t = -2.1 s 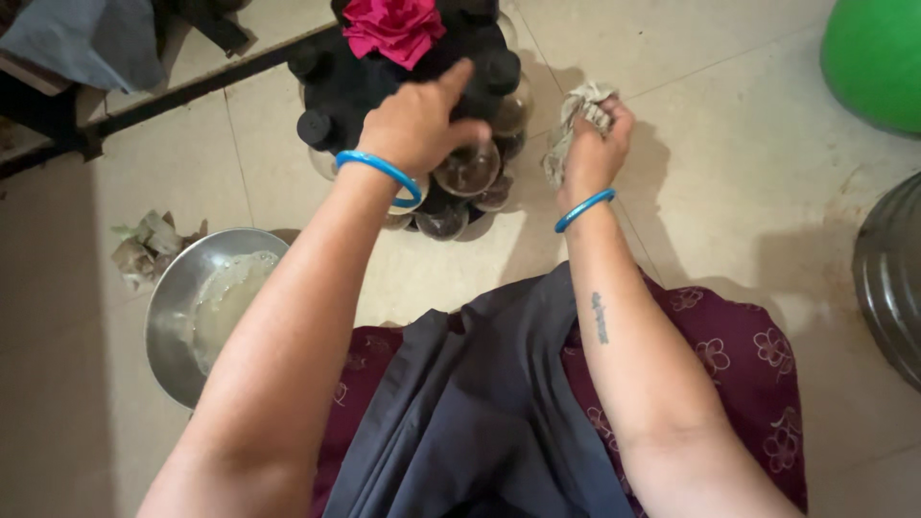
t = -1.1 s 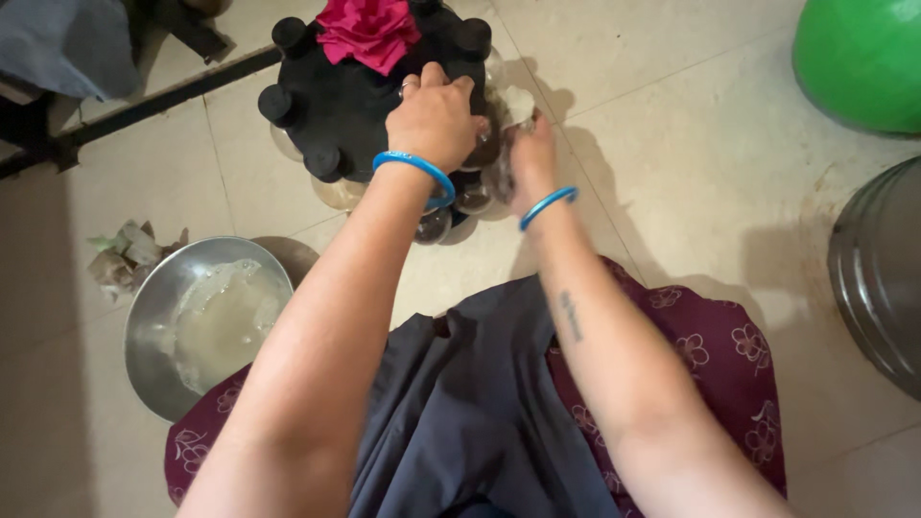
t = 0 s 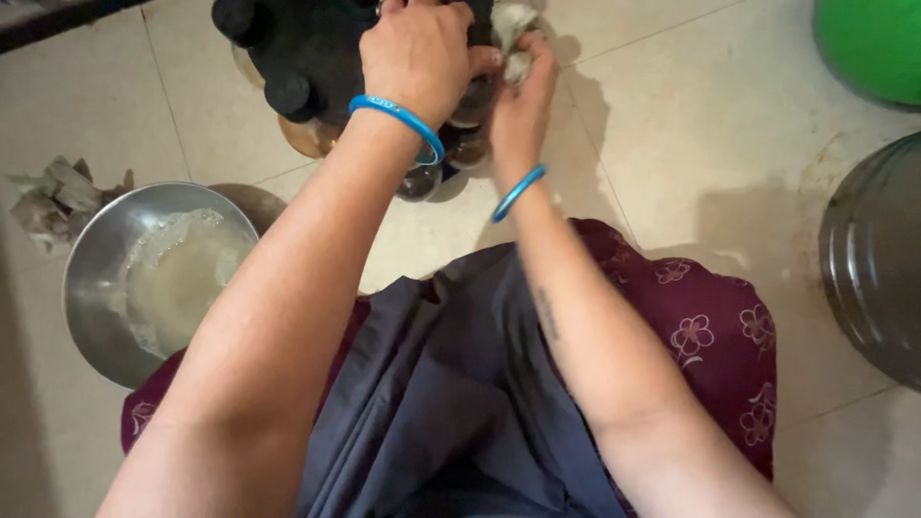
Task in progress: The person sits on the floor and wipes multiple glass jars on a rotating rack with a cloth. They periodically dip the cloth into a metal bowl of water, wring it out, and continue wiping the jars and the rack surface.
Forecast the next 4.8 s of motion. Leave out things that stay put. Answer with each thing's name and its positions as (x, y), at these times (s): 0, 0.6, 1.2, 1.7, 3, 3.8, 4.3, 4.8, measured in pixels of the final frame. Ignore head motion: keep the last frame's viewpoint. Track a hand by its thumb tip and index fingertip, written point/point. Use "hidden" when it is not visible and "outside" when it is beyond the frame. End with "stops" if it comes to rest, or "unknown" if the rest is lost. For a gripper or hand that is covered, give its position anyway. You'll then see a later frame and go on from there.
black rotating spice rack with glass jars and pink flower: (353, 36) (343, 34) (360, 40) (359, 31) (374, 31) (375, 25) (382, 25) (374, 19)
off-white wiping cloth: (512, 37) (487, 67) (494, 94) (485, 99) (498, 69) (506, 100) (524, 34) (527, 16)
left hand: (495, 56)/(460, 33) (457, 80)/(437, 49) (461, 113)/(431, 69) (472, 105)/(428, 75) (457, 119)/(449, 64) (466, 85)/(487, 34) (471, 102)/(486, 26) (486, 90)/(464, 42)
right hand: (502, 57)/(523, 27) (481, 112)/(499, 75) (480, 116)/(501, 94) (476, 123)/(493, 98) (500, 99)/(516, 61) (531, 108)/(536, 80) (516, 91)/(530, 54) (523, 67)/(548, 33)

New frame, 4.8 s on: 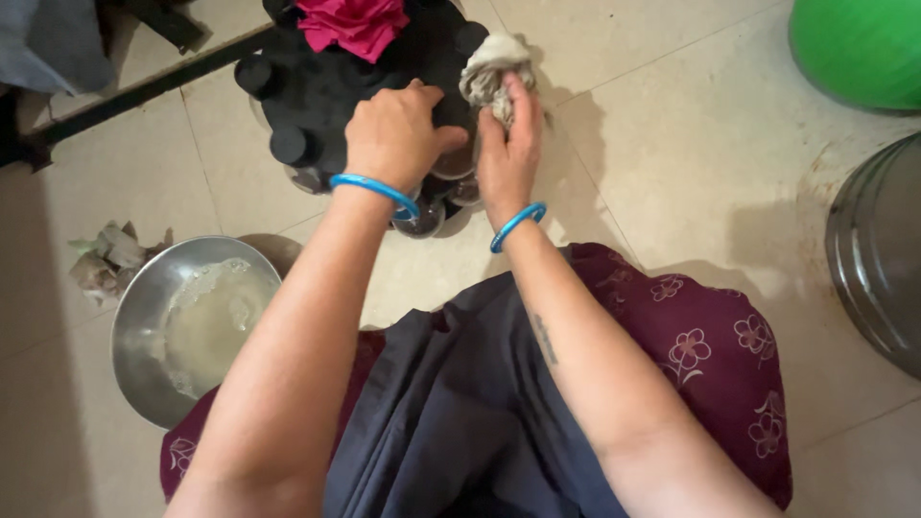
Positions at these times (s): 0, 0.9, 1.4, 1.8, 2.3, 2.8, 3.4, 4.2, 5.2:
black rotating spice rack with glass jars and pink flower: (360, 86) (364, 88) (371, 93) (370, 99) (371, 112) (378, 140) (374, 151) (383, 150) (372, 141)
off-white wiping cloth: (495, 72) (531, 78) (547, 128) (537, 148) (496, 194) (473, 208) (471, 206) (500, 189) (494, 163)
left hand: (460, 139)/(438, 100) (418, 164)/(401, 112) (422, 153)/(429, 133) (437, 231)/(446, 202) (447, 223)/(439, 183) (431, 222)/(439, 175) (420, 226)/(438, 181) (415, 236)/(414, 192) (430, 234)/(395, 193)
right hand: (496, 115)/(516, 85) (523, 108)/(539, 81) (535, 145)/(533, 135) (542, 134)/(544, 135) (488, 204)/(497, 187) (472, 206)/(478, 200) (472, 202)/(473, 193) (504, 181)/(509, 163) (501, 153)/(507, 146)

